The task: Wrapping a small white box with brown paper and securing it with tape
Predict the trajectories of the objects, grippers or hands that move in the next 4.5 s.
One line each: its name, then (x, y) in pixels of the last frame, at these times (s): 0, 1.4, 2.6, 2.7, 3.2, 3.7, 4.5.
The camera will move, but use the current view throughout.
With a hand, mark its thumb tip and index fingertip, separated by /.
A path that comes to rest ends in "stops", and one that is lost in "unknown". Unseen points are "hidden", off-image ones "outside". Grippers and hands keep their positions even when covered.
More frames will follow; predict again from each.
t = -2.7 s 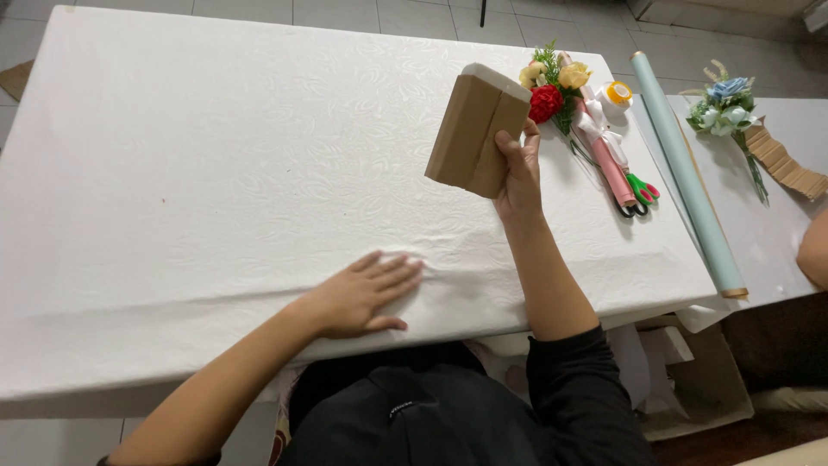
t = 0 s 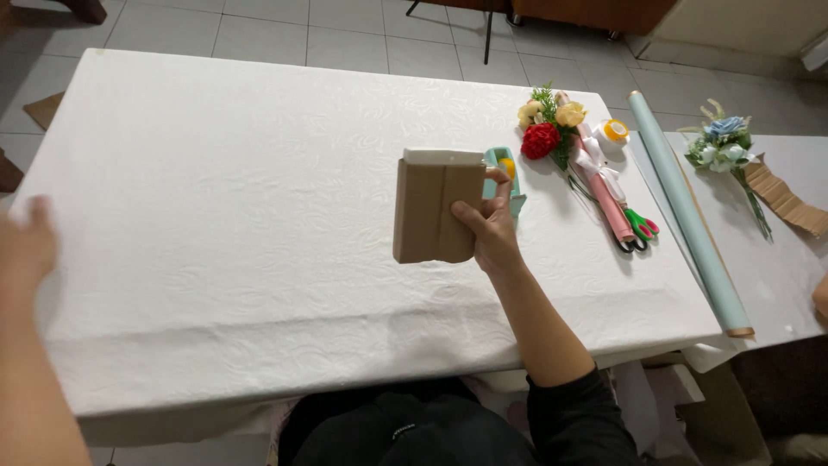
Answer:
white box wrapped in brown paper: (440, 207) (403, 231) (413, 227) (414, 226) (413, 224) (416, 227) (412, 243)
right hand: (456, 204)/(488, 172) (419, 243)/(454, 207) (413, 236)/(427, 242) (412, 232)/(427, 242) (408, 227)/(437, 242) (414, 238)/(459, 229) (434, 221)/(428, 209)

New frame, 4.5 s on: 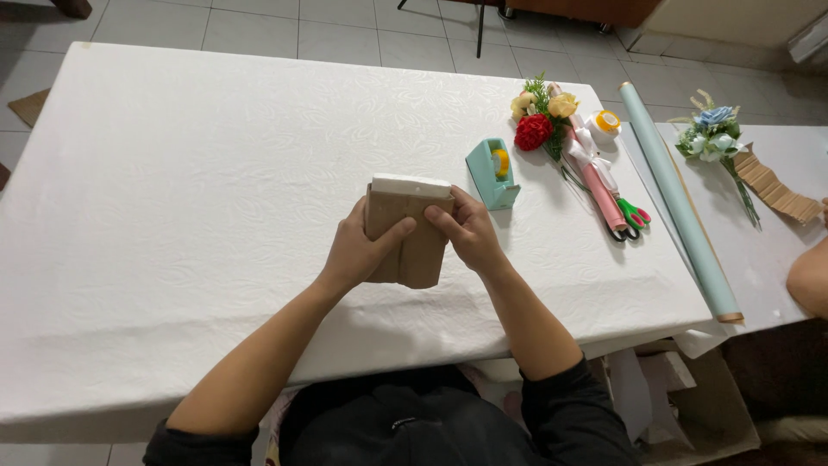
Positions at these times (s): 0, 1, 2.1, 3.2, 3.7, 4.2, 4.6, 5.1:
white box wrapped in brown paper: (408, 230) (408, 205) (381, 175) (387, 182) (387, 182) (388, 181) (417, 224) (406, 218)
left hand: (419, 224)/(392, 204) (389, 217)/(369, 189) (363, 191)/(325, 158) (367, 197)/(332, 168) (369, 198)/(334, 168) (368, 198)/(330, 167) (396, 236)/(381, 180) (391, 220)/(371, 186)
right hand: (429, 209)/(423, 197) (508, 164)/(519, 177) (527, 196)/(525, 214) (528, 193)/(516, 196) (520, 196)/(517, 196) (506, 210)/(510, 214) (459, 205)/(473, 145) (419, 202)/(457, 140)

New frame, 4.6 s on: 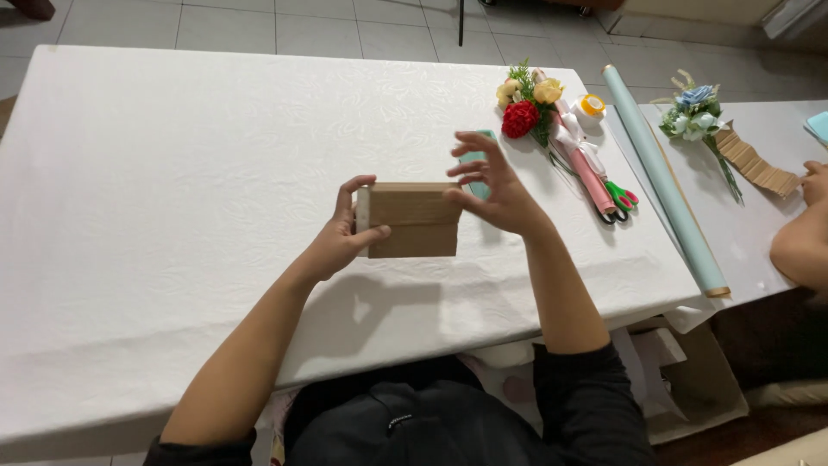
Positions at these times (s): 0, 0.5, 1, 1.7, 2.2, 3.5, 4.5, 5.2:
white box wrapped in brown paper: (409, 220) (397, 215) (384, 214) (379, 212) (374, 214) (396, 233) (413, 251) (408, 238)
left hand: (388, 234)/(370, 178) (382, 218)/(360, 184) (383, 218)/(351, 183) (380, 213)/(346, 183) (378, 209)/(341, 181) (408, 234)/(365, 189) (394, 254)/(405, 222) (386, 253)/(396, 236)
right hand: (450, 199)/(460, 138) (410, 198)/(444, 134) (388, 226)/(430, 155) (409, 202)/(438, 172) (384, 213)/(404, 182) (403, 207)/(476, 145) (414, 230)/(460, 139) (458, 188)/(460, 137)

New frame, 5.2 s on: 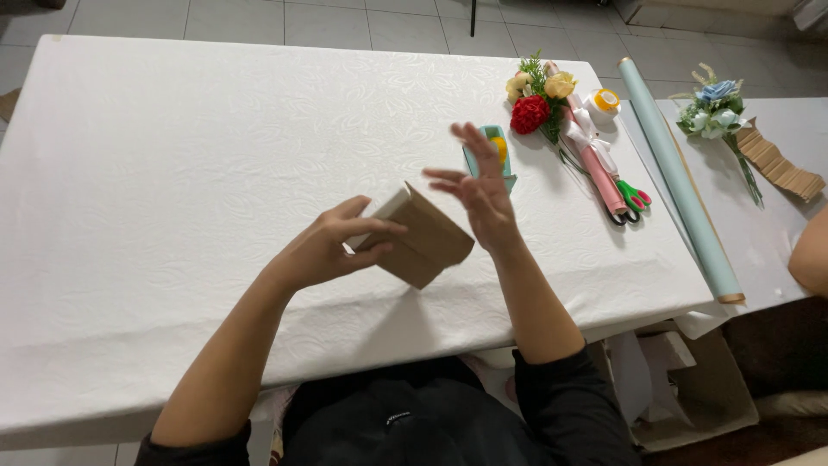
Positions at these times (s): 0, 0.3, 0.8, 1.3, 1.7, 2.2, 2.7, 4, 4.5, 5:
white box wrapped in brown paper: (411, 236) (405, 200) (403, 223) (388, 212) (382, 216) (384, 222) (391, 227) (392, 230) (382, 244) (386, 248)
left hand: (388, 251)/(399, 234) (383, 229)/(390, 184) (383, 240)/(393, 199) (377, 201)/(358, 184) (382, 201)/(356, 189) (395, 221)/(347, 183) (400, 220)/(347, 186) (384, 194)/(386, 196) (398, 200)/(371, 213) (385, 229)/(390, 200)
right hand: (464, 185)/(468, 131) (468, 191)/(464, 169) (408, 234)/(421, 176) (426, 207)/(469, 173) (405, 216)/(407, 220) (380, 239)/(355, 262) (419, 205)/(496, 144) (405, 200)/(480, 144) (394, 211)/(440, 132) (391, 209)/(421, 141)

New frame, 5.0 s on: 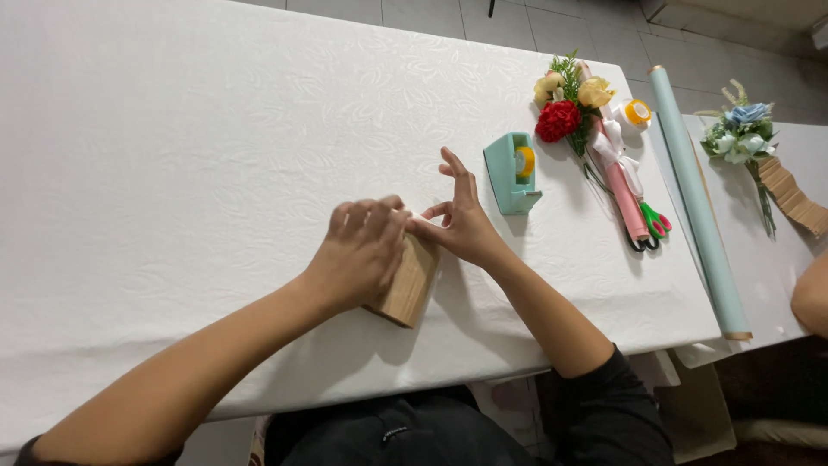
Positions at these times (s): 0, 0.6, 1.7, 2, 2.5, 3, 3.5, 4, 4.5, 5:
left hand: (400, 247)/(408, 215) (402, 275)/(404, 243) (395, 275)/(401, 242) (389, 277)/(398, 245) (390, 277)/(402, 242) (390, 277)/(401, 242) (391, 278)/(402, 241) (391, 279)/(396, 243) stops
right hand: (407, 223)/(447, 149) (436, 205)/(466, 146) (434, 236)/(416, 212) (424, 231)/(408, 198) (410, 237)/(408, 214) (404, 234)/(406, 218) (398, 237)/(409, 222) (402, 237)/(419, 235) (421, 251)/(395, 228) (420, 250)/(401, 223)

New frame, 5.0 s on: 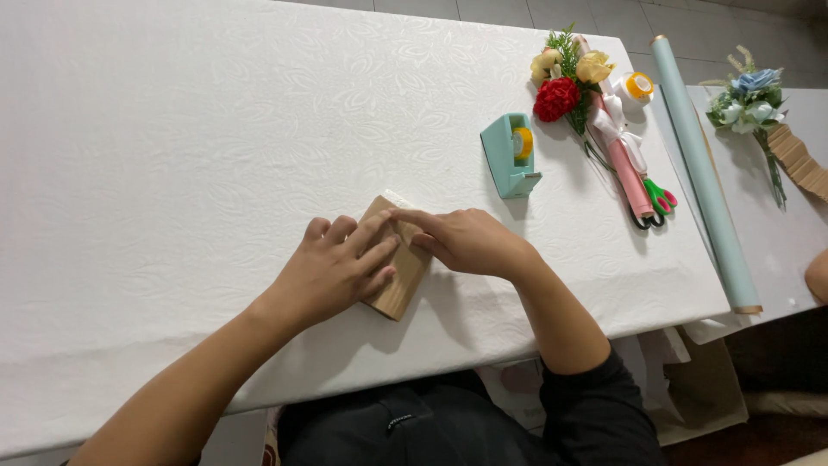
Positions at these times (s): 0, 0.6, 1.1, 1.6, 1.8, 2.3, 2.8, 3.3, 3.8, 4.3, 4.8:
white box wrapped in brown paper: (389, 255) (390, 254) (384, 263) (396, 251) (401, 262) (364, 179) (355, 174) (358, 178) (360, 180) (373, 202) (381, 220)
left hand: (391, 272)/(394, 240) (391, 270)/(389, 225) (392, 249)/(363, 202) (377, 242)/(355, 203) (390, 253)/(379, 214) (328, 189)/(301, 167) (343, 218)/(304, 173) (343, 204)/(314, 162) (333, 188)/(303, 176) (346, 208)/(340, 172) (360, 217)/(370, 191)
right hand: (419, 240)/(399, 214) (406, 228)/(413, 181) (400, 260)/(397, 209) (417, 237)/(411, 204) (416, 250)/(408, 212) (526, 153)/(531, 165) (539, 161)/(532, 170) (552, 160)/(545, 168) (536, 192)/(531, 208) (528, 225)/(529, 247) (388, 227)/(395, 241)

